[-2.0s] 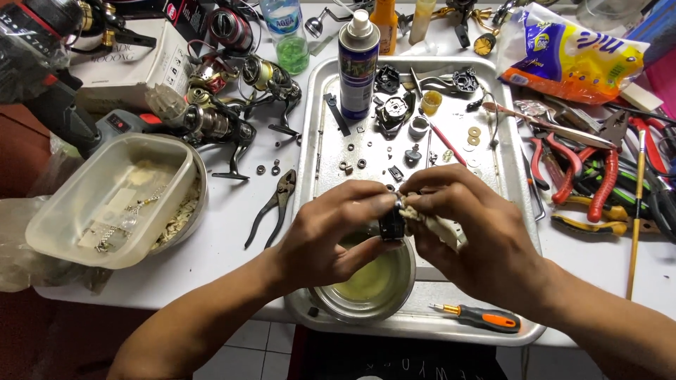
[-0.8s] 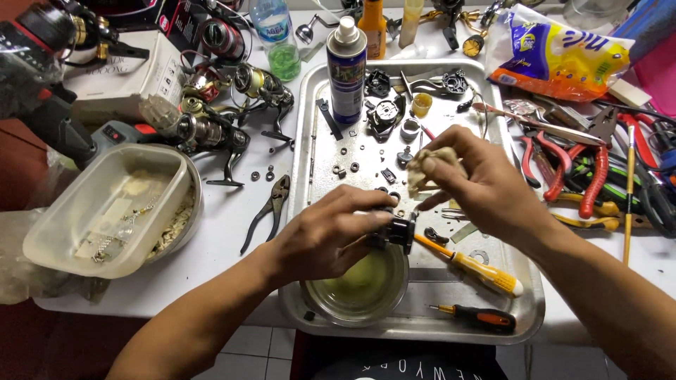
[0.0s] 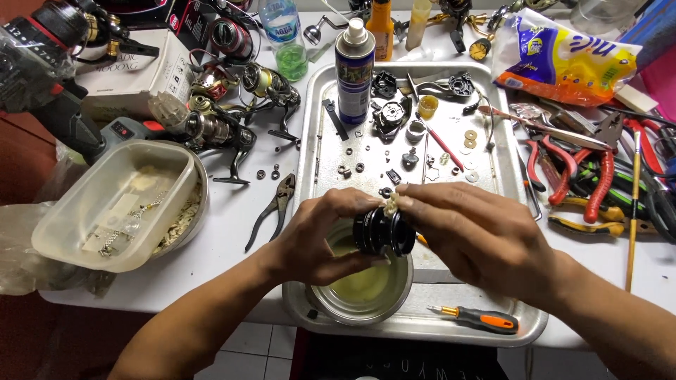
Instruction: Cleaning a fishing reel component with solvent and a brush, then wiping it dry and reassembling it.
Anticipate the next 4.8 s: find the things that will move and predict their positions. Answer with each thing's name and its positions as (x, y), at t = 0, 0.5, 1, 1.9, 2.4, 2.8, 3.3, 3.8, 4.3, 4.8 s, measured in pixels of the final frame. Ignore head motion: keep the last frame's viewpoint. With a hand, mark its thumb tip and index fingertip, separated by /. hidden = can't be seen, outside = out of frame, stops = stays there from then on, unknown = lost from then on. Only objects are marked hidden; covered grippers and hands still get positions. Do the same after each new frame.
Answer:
black fishing reel spool: (383, 231) (384, 237) (379, 207) (369, 221) (368, 224) (365, 225) (383, 211) (383, 220) (383, 211) (382, 208)
crumpled off-white rag: (395, 204) (392, 214) (392, 251) (395, 207) (385, 217) (392, 231) (407, 211) (414, 233) (407, 234) (419, 210)
left hand: (379, 265)/(371, 204) (383, 257)/(374, 217) (361, 219)/(366, 214) (379, 246)/(372, 196) (385, 259)/(378, 196) (384, 273)/(387, 210) (377, 236)/(381, 199) (394, 257)/(375, 203) (388, 253)/(374, 192) (390, 253)/(371, 194)
right hand: (425, 234)/(402, 205) (420, 227)/(403, 202) (413, 257)/(397, 261) (406, 232)/(403, 212) (415, 259)/(383, 230) (399, 268)/(389, 234) (408, 240)/(407, 217) (412, 247)/(409, 228) (416, 229)/(412, 229) (431, 218)/(418, 211)

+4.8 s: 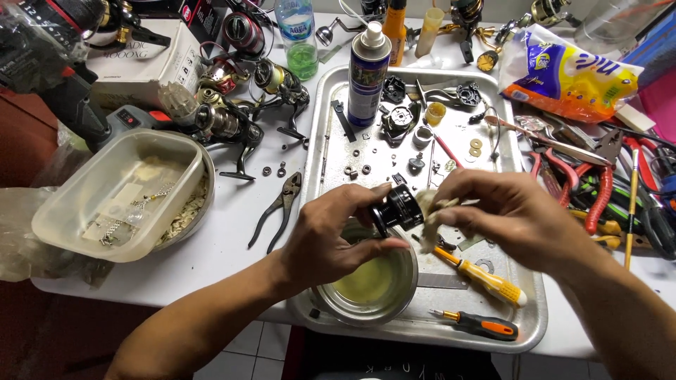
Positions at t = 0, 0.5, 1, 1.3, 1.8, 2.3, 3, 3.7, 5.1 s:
black fishing reel spool: (396, 209) (392, 205) (398, 209) (396, 211) (391, 223) (404, 242) (426, 258) (391, 231) (423, 254)
crumpled off-white rag: (431, 213) (428, 215) (436, 212) (444, 205) (425, 225) (425, 209) (420, 232) (422, 251) (423, 214)
left hand: (402, 254)/(386, 194) (400, 248)/(383, 188) (405, 247)/(390, 193) (403, 248)/(388, 195) (402, 256)/(393, 205) (405, 265)/(396, 227) (415, 265)/(415, 266) (398, 249)/(392, 224) (404, 260)/(414, 261)
right hand: (443, 221)/(429, 214) (419, 232)/(412, 204) (414, 230)/(424, 218) (428, 225)/(431, 216) (414, 229)/(409, 202) (417, 215)/(413, 216) (421, 219)/(427, 248) (407, 260)/(404, 220) (419, 211)/(427, 232)

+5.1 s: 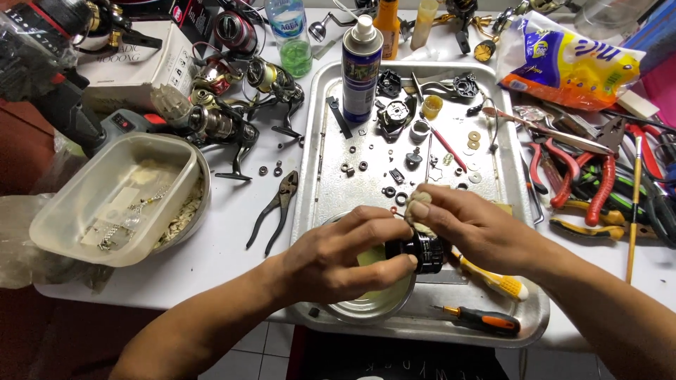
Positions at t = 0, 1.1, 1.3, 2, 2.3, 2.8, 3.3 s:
black fishing reel spool: (417, 252) (376, 218) (381, 223) (382, 216) (385, 222) (394, 232) (397, 218)
crumpled off-white rag: (418, 211) (401, 241) hidden hidden hidden hidden (418, 194)
left hand: (398, 259)/(408, 260) (392, 239)/(383, 203) (393, 246)/(390, 203) (394, 250)/(385, 186) (393, 255)/(391, 193) (387, 263)/(402, 212) (401, 251)/(403, 193)
right hand: (414, 209)/(423, 230) (394, 242)/(398, 211) (393, 254)/(402, 215) (418, 244)/(406, 218) (430, 229)/(408, 210) (410, 248)/(401, 209) (412, 233)/(416, 201)

